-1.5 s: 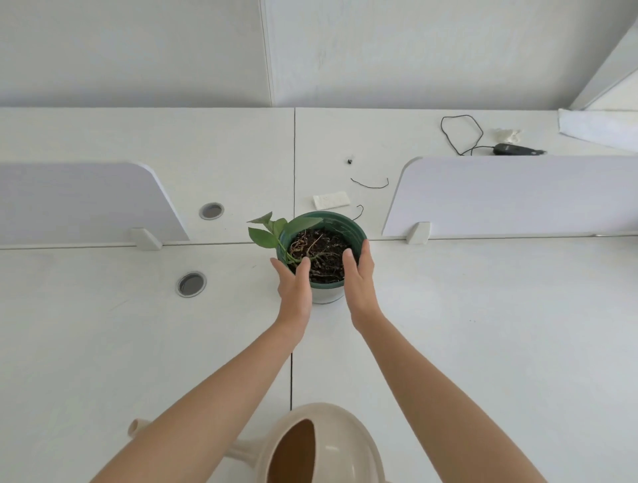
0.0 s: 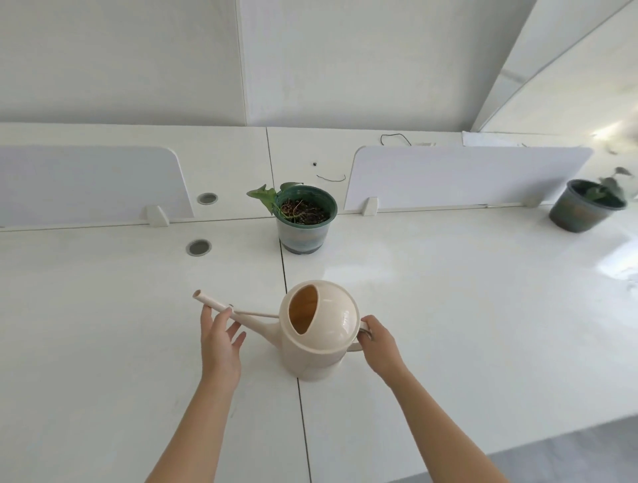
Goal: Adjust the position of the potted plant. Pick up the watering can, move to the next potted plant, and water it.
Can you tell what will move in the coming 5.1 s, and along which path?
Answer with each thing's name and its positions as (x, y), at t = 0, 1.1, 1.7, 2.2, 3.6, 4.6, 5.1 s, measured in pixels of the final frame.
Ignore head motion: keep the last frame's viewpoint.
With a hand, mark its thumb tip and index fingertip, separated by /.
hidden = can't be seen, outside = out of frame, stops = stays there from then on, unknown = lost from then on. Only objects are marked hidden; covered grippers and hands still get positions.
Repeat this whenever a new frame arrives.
beige watering can: (318, 329) outside hidden hidden outside outside outside
left hand: (231, 309)/(215, 290) outside unknown
right hand: (361, 333)/(355, 333) outside unknown

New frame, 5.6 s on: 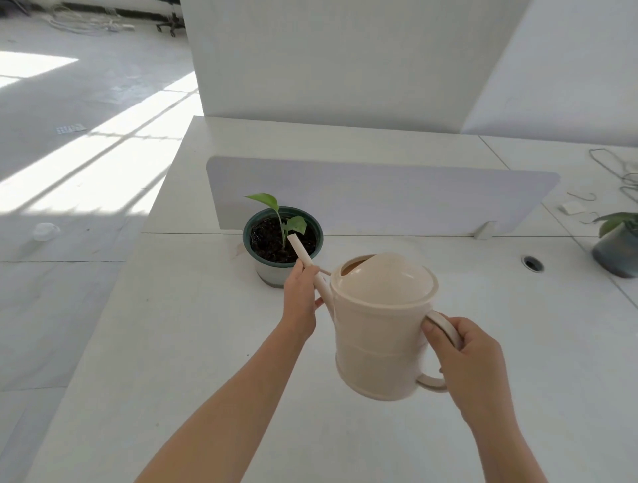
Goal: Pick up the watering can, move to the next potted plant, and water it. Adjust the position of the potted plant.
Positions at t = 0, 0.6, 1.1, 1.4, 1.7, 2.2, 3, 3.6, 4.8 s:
beige watering can: (383, 323) (395, 312) (361, 309) (364, 316) (383, 352) (391, 389) (294, 414) (268, 424) (269, 427)
left hand: (320, 270)/(324, 261) (330, 263)/(333, 259) (297, 265)/(297, 267) (298, 266)/(299, 269) (312, 295)/(313, 292) (306, 328)/(309, 320) (167, 405)/(174, 390) (113, 458)/(118, 428) (241, 222)/(250, 224)
right hand: (425, 319)/(424, 329) (431, 305)/(430, 312) (391, 303)/(392, 314) (391, 314)/(393, 321) (421, 366)/(418, 355) (436, 437)/(430, 423) (347, 444)/(339, 431) (319, 447)/(311, 429) (325, 243)/(328, 236)

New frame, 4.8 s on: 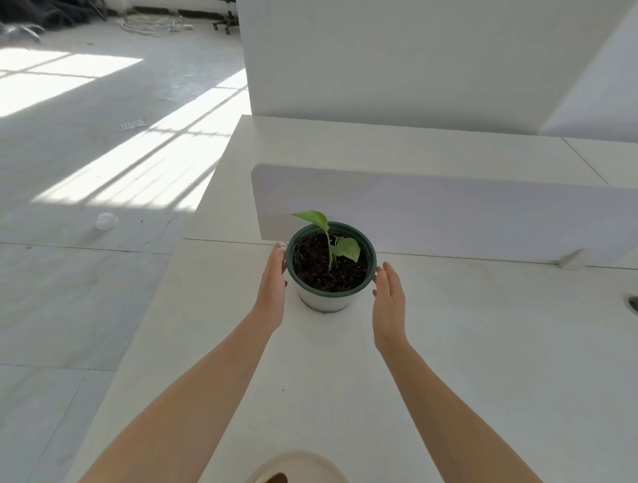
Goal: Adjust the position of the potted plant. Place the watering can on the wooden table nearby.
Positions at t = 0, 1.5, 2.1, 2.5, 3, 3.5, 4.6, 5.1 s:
beige watering can: (297, 472) (297, 472) (297, 472) (297, 472) (316, 475) outside hidden hidden
left hand: (284, 243)/(294, 242) (296, 245)/(302, 245) (174, 343)/(199, 331) outside outside (158, 480)/(170, 455) unknown
right hand: (380, 272)/(382, 261) (366, 261)/(371, 251) (413, 368)/(394, 357) outside outside outside unknown

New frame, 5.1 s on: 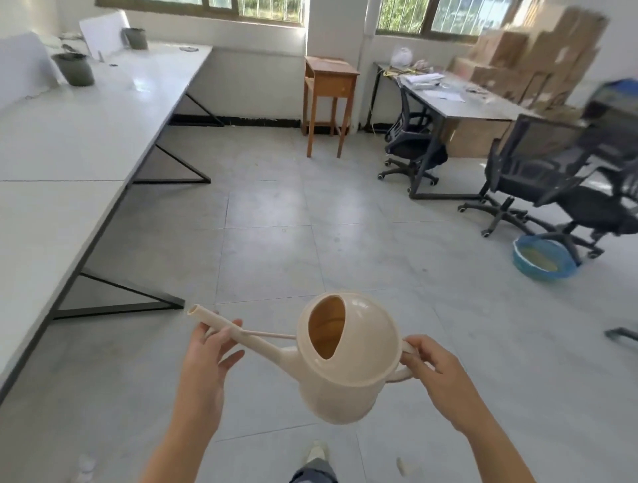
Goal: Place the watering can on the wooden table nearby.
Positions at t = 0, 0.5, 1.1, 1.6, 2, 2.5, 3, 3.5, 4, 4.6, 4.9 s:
beige watering can: (346, 355) (396, 255) (414, 193) (398, 159) (392, 137) (384, 113) (368, 101) (366, 89) (363, 82) (352, 72) (347, 70)
left hand: (225, 325)/(227, 308) (323, 200)/(322, 193) (374, 151)/(373, 146) (362, 118)/(364, 114) (359, 96)/(359, 93) (360, 77)/(362, 75) (344, 67)/(345, 65) (346, 58)/(349, 55) (347, 53)/(350, 50) (332, 42)/(334, 39) (327, 40)/(329, 36)
right hand: (397, 352)/(391, 354) (439, 234)/(436, 232) (454, 163)/(453, 161) (426, 130)/(425, 129) (414, 110)/(412, 107) (405, 85)/(404, 85) (384, 77)/(382, 77) (380, 65)/(379, 66) (376, 58)/(375, 57) (361, 51)/(360, 48) (355, 49)/(354, 46)

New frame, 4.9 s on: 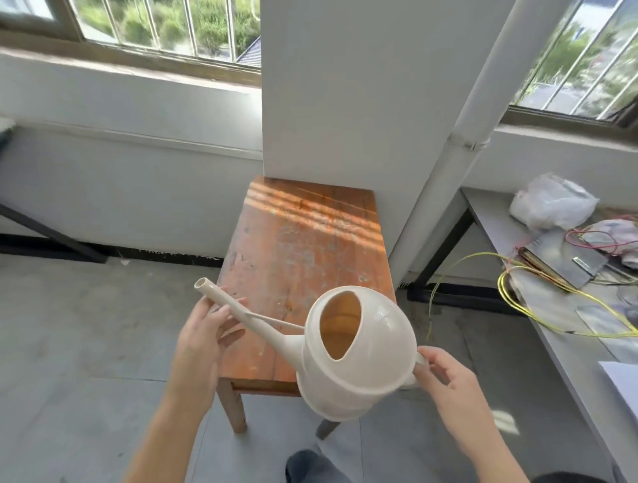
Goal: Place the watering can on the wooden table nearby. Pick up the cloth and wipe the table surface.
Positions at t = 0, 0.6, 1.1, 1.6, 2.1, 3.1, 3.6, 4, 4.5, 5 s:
beige watering can: (357, 351) (337, 265) (331, 209) (325, 207) (321, 203) (321, 203) hidden hidden hidden hidden
left hand: (227, 304)/(239, 291) (255, 215)/(264, 206) (272, 160)/(278, 155) (272, 161)/(278, 155) (268, 170)/(267, 166) outside outside outside outside outside
right hand: (405, 365)/(400, 358) (377, 237)/(376, 230) (362, 178)/(361, 174) (356, 178)/(352, 174) (363, 186)/(367, 178) (168, 418)/(164, 398) outside outside outside outside

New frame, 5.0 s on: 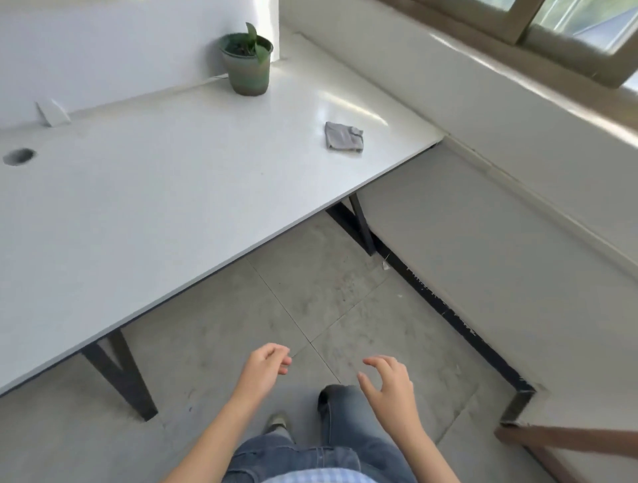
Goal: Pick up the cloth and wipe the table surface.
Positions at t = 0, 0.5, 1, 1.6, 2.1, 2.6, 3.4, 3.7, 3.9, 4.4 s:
gray cloth: (344, 137) (344, 137) (344, 137) (343, 133) (343, 81) (287, 127) (268, 127) (294, 84) (289, 76) (258, 125)
left hand: (284, 348)/(291, 356) (363, 226)/(370, 231) (344, 189)/(351, 190) (301, 158)/(285, 160) (293, 154)/(278, 168) (292, 156)/(273, 166) (288, 158)/(267, 158) stops
right hand: (359, 369)/(361, 357) (434, 219)/(434, 215) (398, 179)/(395, 175) (348, 163)/(342, 146) (347, 78)/(344, 80) (286, 139)/(276, 145) (275, 139)/(260, 146) (292, 92)/(279, 90) (278, 81)/(274, 75) (259, 139)/(241, 141)

